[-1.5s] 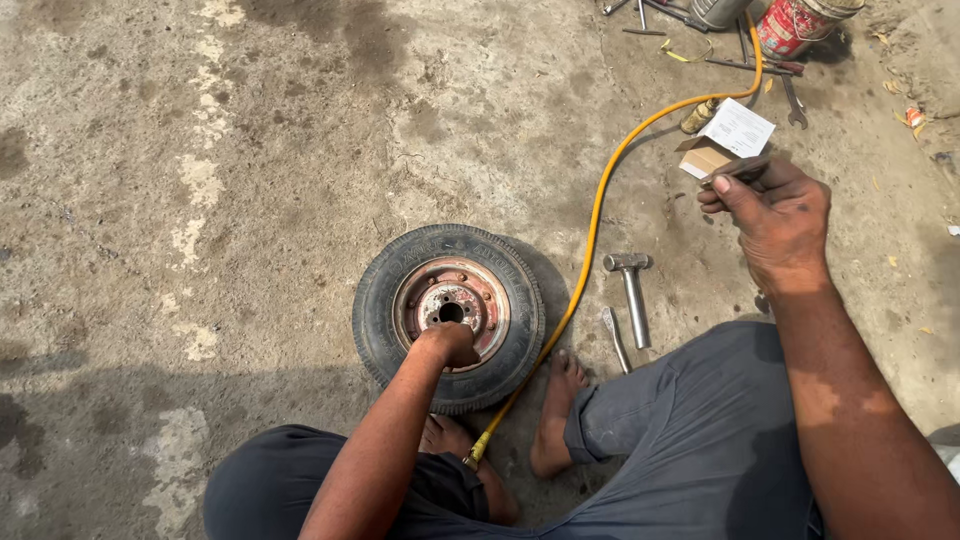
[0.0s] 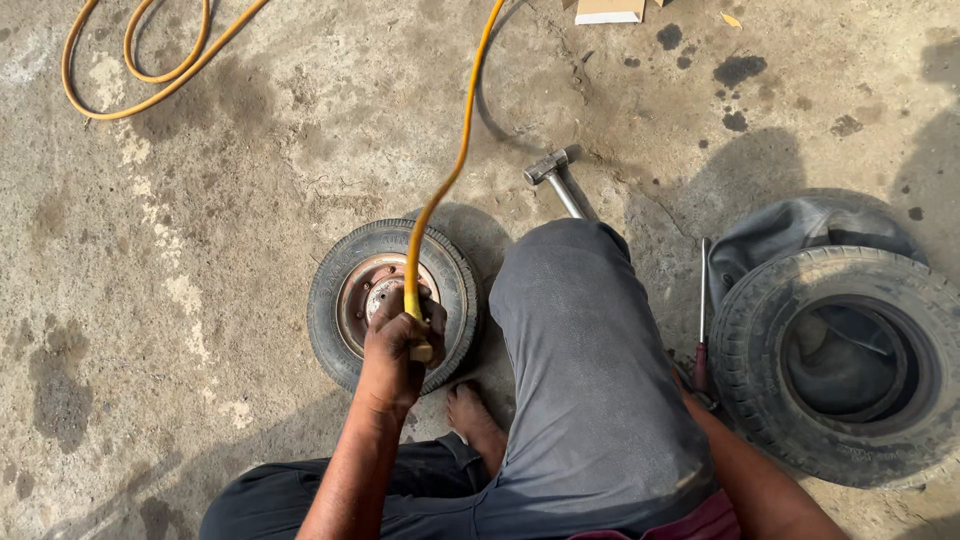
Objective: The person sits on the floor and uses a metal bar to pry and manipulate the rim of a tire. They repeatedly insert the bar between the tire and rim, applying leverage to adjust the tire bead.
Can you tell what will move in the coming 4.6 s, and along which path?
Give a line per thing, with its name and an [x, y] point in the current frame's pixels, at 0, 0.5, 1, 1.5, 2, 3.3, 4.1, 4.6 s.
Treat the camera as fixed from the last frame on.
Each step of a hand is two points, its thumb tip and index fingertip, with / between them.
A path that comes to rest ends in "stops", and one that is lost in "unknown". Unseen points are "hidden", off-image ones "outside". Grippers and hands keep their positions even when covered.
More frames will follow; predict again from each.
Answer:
yellow air hose: [453, 177] [812, 219] [721, 283] [727, 254] [728, 141] stops
flat steel tire lever: [553, 266] [553, 266] [553, 266] [553, 266] [553, 266] [593, 89] [589, 54] hidden
left hand: [420, 329]/[429, 297] [658, 373]/[692, 309] [647, 386]/[652, 350] [419, 350]/[419, 337] [443, 264]/[441, 253] [449, 272]/[445, 266] [459, 270]/[454, 265] [486, 190]/[467, 180]
right hand: [631, 353]/[618, 359] [659, 357]/[639, 347] [651, 337]/[647, 344] [639, 370]/[652, 360] [627, 361]/[634, 366] [593, 138]/[592, 154] [621, 100]/[621, 89] [656, 9]/outside

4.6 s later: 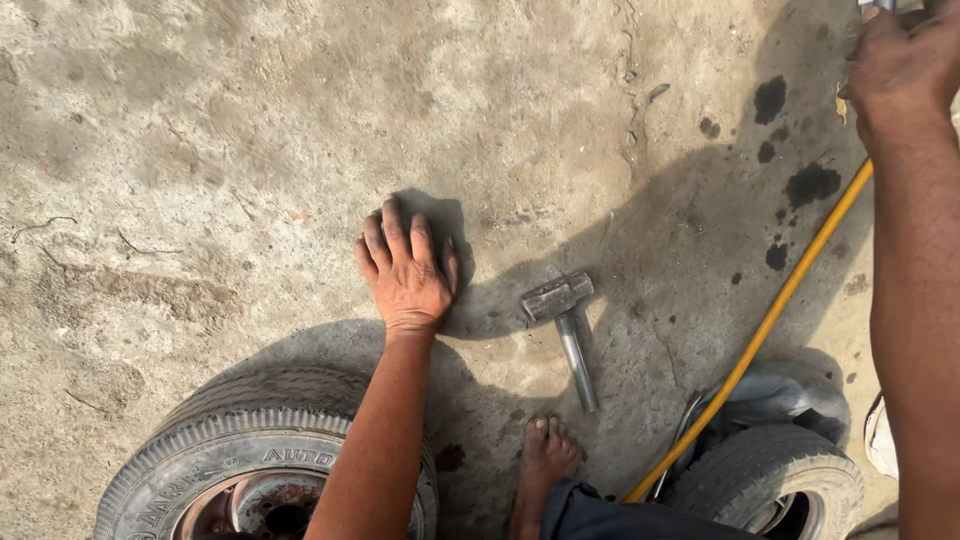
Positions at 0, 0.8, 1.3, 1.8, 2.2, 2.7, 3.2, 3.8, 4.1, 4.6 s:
small tire on rusty red rim: [273, 492] [273, 492] [273, 492] [273, 492] [273, 492] [273, 492] [273, 492] [283, 427] [252, 426] [280, 404]
flat steel tire lever: hidden hidden [875, 49] [661, 324] [607, 396] stops
T-handle socket wrench: hidden hidden outside [733, 171] [733, 171] [746, 209] [696, 358] outside outside outside
small red-handled screwdriver: hidden outside outside [656, 240] [666, 262] stops
left hand: [448, 244]/[417, 213] [453, 241]/[424, 213] [457, 232]/[428, 204] [457, 214]/[425, 185] [464, 219]/[428, 190] [456, 213]/[408, 180] [318, 286]/[308, 257] [268, 450]/[255, 432] [310, 415]/[306, 405] [369, 415]/[357, 385]
right hand: [826, 47]/[849, 2] [885, 82]/[905, 42] outside [694, 475]/[702, 456] [728, 327]/[739, 320] [692, 239]/[728, 183] [700, 320]/[723, 295] [892, 366]/[933, 350] outside outside

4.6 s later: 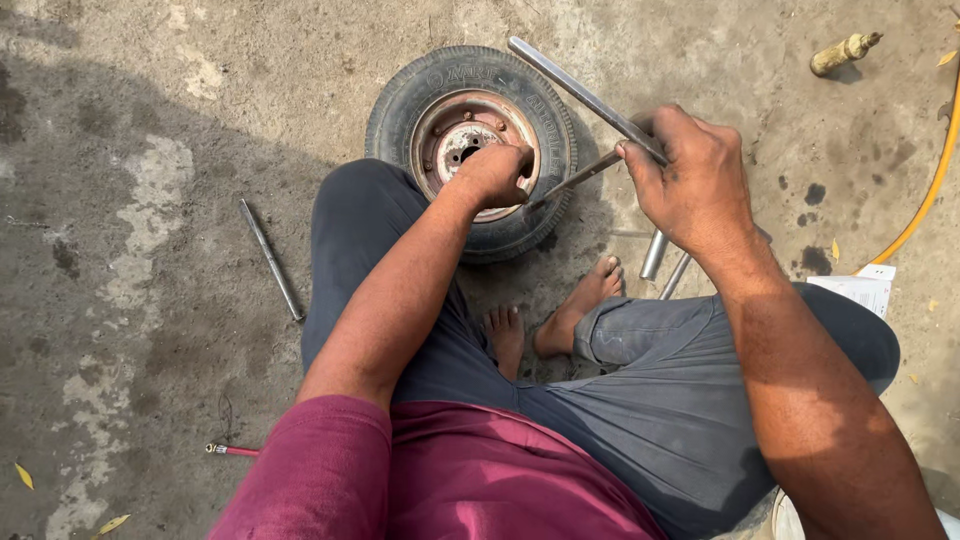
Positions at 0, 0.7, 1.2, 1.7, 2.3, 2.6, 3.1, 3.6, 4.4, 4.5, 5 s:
T-handle socket wrench: [612, 156] [559, 153] [561, 155] [571, 157] [560, 162] [567, 156] [572, 146] [592, 111] [563, 123] [569, 125] [577, 112]
left hand: [521, 197]/[525, 175] [532, 182]/[526, 174] [529, 182]/[522, 178] [528, 184]/[521, 180] [523, 184]/[521, 181] [508, 159]/[517, 149] [595, 60]/[581, 38] [600, 15]/[576, 22] [541, 113]/[507, 101] [549, 131]/[513, 122] [548, 136]/[524, 107]
right hand: [623, 150]/[635, 134] [564, 161]/[571, 133] [568, 157]/[577, 131] [582, 154]/[600, 135] [562, 168]/[572, 162] [572, 173]/[583, 144] [569, 154]/[585, 127] [646, 163]/[653, 146] [619, 135]/[654, 173] [599, 119]/[628, 148] [537, 149]/[512, 131]

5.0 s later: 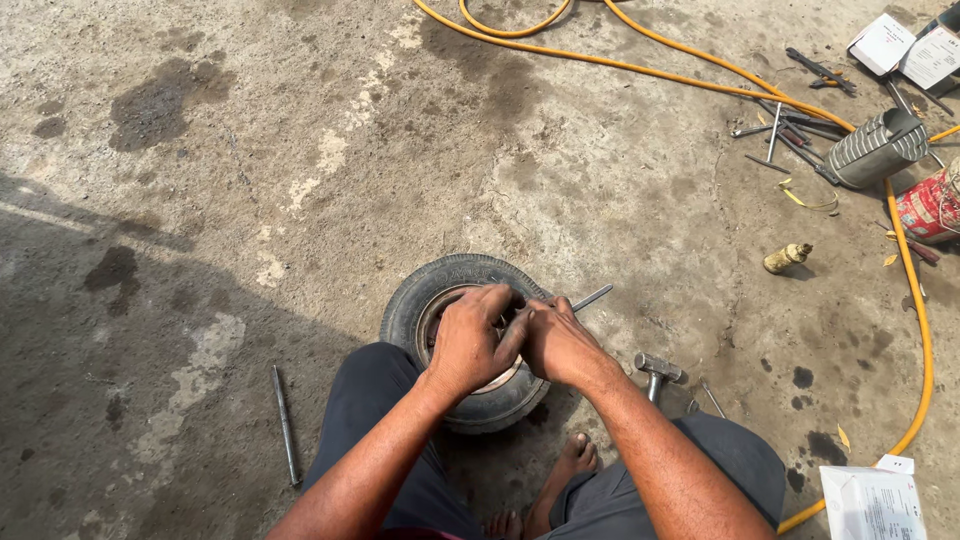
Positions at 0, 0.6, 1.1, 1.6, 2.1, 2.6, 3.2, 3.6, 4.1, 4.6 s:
T-handle socket wrench: [547, 315] [509, 347] [532, 339] [540, 341] [555, 335] [553, 339] [550, 331] [558, 325] [551, 342] [564, 325]
left hand: [531, 331]/[513, 312] [585, 376]/[580, 360] [548, 349]/[549, 344] [555, 355]/[556, 341] [561, 351]/[558, 341] [556, 357]/[559, 342] [557, 349]/[556, 336] [557, 344]/[554, 336] [549, 355]/[548, 338] [550, 343]/[543, 336]
right hand: [531, 346]/[511, 333] [481, 372]/[466, 323] [533, 369]/[533, 317] [520, 382]/[531, 363] [561, 353]/[575, 308] [533, 352]/[539, 333] [535, 344]/[538, 324] [558, 335]/[571, 306] [547, 365]/[543, 349] [569, 349]/[557, 298]

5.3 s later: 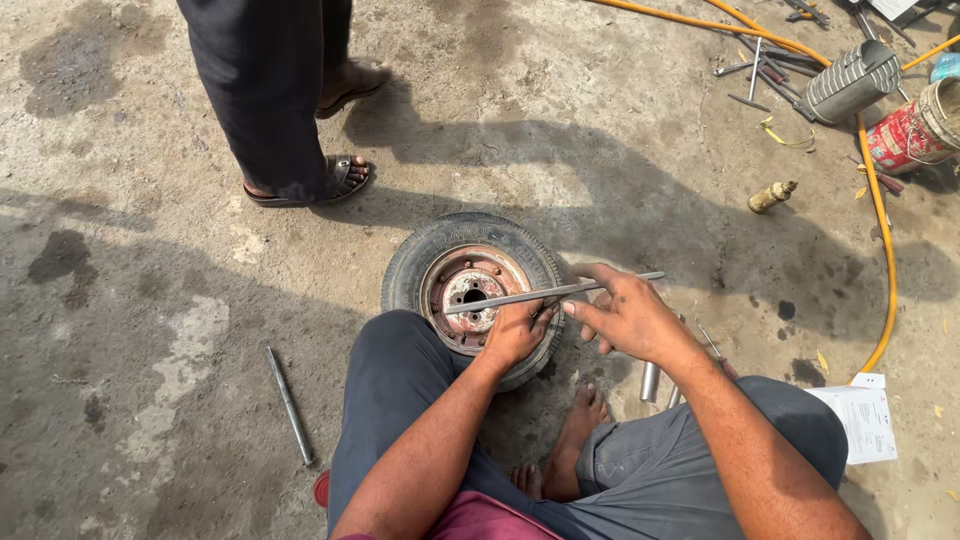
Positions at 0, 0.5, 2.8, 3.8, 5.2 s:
T-handle socket wrench: [552, 294] [536, 298] [512, 297] [501, 275] [543, 320]
left hand: [552, 312]/[554, 298] [540, 313]/[539, 302] [529, 304]/[526, 305] [518, 302]/[517, 301] [495, 347]/[494, 343]
right hand: [566, 311]/[570, 278] [547, 324]/[568, 314] outside/[456, 531] [572, 300]/[603, 306] [548, 318]/[556, 320]

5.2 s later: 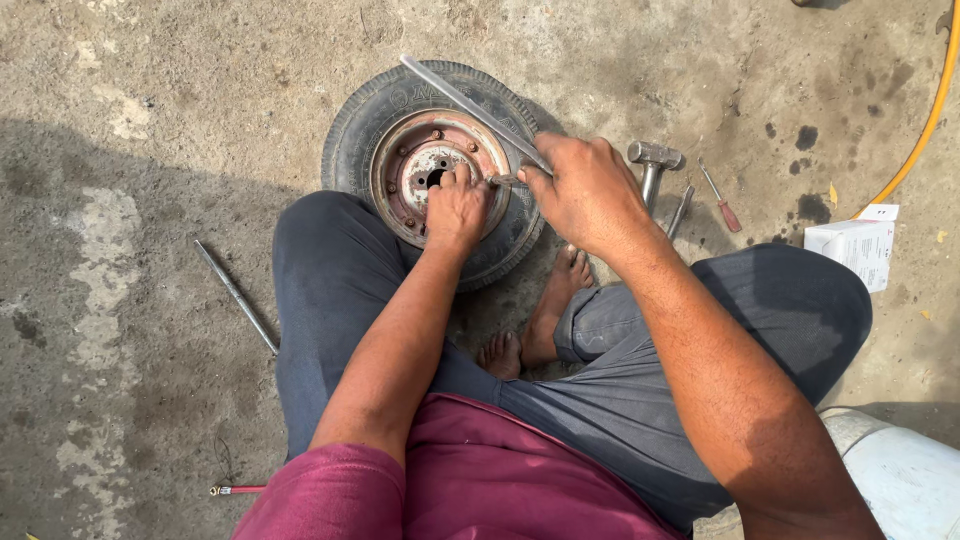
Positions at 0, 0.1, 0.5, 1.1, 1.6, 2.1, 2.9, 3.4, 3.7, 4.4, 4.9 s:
T-handle socket wrench: [525, 168] [517, 168] [508, 164] [512, 160] [527, 144] [537, 139] [560, 134] [538, 171] [521, 130] [529, 138] [548, 140]
left hand: [473, 199]/[472, 194] [480, 205]/[491, 198] [482, 199]/[486, 201] [475, 198]/[480, 197] [480, 91]/[478, 69] [492, 141]/[464, 157] [553, 227]/[528, 195] [511, 197]/[510, 186] [522, 170]/[520, 150] [508, 155]/[475, 155] [548, 218]/[541, 195]
right hand: [523, 175]/[535, 176] [512, 178]/[524, 177] [509, 173]/[525, 148] [519, 178]/[525, 132] [532, 174]/[549, 135] [568, 94]/[589, 93] [557, 154]/[539, 94] [602, 136]/[575, 98] [538, 108]/[590, 50] [588, 131]/[609, 94] [543, 150]/[526, 70]

